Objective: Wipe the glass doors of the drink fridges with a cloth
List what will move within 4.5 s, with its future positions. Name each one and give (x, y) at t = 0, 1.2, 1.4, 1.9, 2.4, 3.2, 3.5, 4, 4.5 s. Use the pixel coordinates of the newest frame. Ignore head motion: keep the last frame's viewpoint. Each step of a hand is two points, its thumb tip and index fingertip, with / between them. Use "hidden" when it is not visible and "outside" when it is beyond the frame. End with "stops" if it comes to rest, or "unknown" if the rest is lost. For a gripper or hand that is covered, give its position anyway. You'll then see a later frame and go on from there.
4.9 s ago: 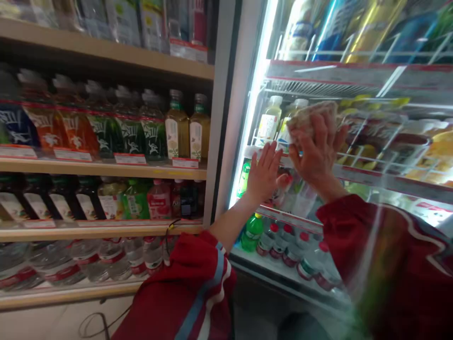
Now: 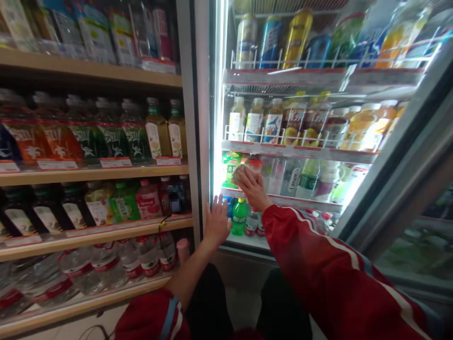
beige cleaning cloth: (243, 176) (268, 191) (284, 175) (301, 174) (312, 184) (357, 175) (351, 206) (275, 204) (225, 206)
left hand: (227, 218)/(226, 200) (256, 213)/(259, 193) (262, 210)/(265, 191) (273, 208)/(278, 189) (290, 211)/(296, 194) (311, 215)/(318, 198) (296, 225)/(303, 208) (247, 232)/(249, 215) (215, 228)/(215, 210)
right hand: (242, 189)/(233, 181) (271, 204)/(262, 194) (281, 192)/(275, 180) (296, 191)/(291, 177) (308, 198)/(304, 184) (341, 188)/(347, 174) (333, 213)/(342, 200) (276, 217)/(268, 205) (225, 217)/(217, 209)

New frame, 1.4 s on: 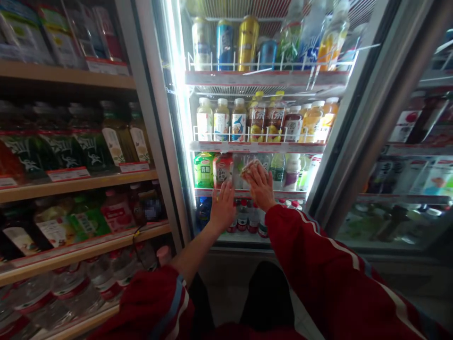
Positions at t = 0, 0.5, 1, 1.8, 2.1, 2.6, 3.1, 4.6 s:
beige cleaning cloth: (251, 171) (265, 168) (275, 176) (310, 165) (308, 192) (246, 199) (200, 207) (230, 206)
left hand: (233, 207)/(234, 188) (243, 203)/(245, 185) (257, 204)/(262, 187) (276, 204)/(280, 189) (265, 216)/(270, 200) (222, 230)/(224, 213) (191, 230)/(190, 213) unknown
right hand: (250, 187)/(243, 176) (262, 184)/(257, 172) (273, 190)/(269, 177) (299, 178)/(303, 164) (296, 201)/(301, 188) (248, 211)/(240, 201) (201, 218)/(192, 211) (230, 218)/(223, 209)

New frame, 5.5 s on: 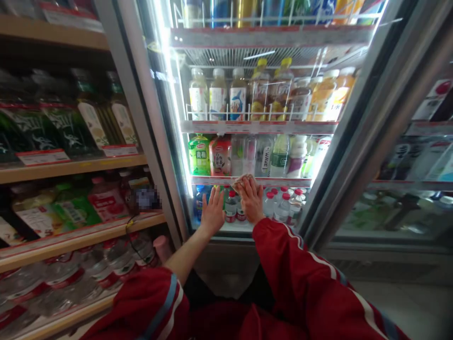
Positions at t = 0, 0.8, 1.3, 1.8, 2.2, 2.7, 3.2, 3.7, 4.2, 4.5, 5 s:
beige cleaning cloth: (244, 184) (267, 189) (278, 188) (293, 191) (305, 193) (319, 190) (326, 164) (332, 140) (318, 142) (281, 152) (261, 161)
left hand: (222, 210)/(223, 192) (245, 210)/(249, 194) (255, 210)/(260, 193) (262, 208)/(268, 192) (271, 210)/(280, 192) (276, 209)/(284, 192) (277, 197)/(285, 179) (274, 184)/(282, 166) (260, 176)/(267, 156) (248, 178)/(253, 159) (234, 184)/(238, 167)
right hand: (244, 196)/(237, 185) (265, 199)/(261, 188) (275, 198)/(272, 186) (286, 199)/(285, 187) (298, 202)/(299, 189) (308, 197)/(315, 183) (316, 175)/(324, 159) (316, 151)/(328, 133) (302, 155)/(311, 136) (275, 165)/(274, 150) (259, 174)/(255, 160)

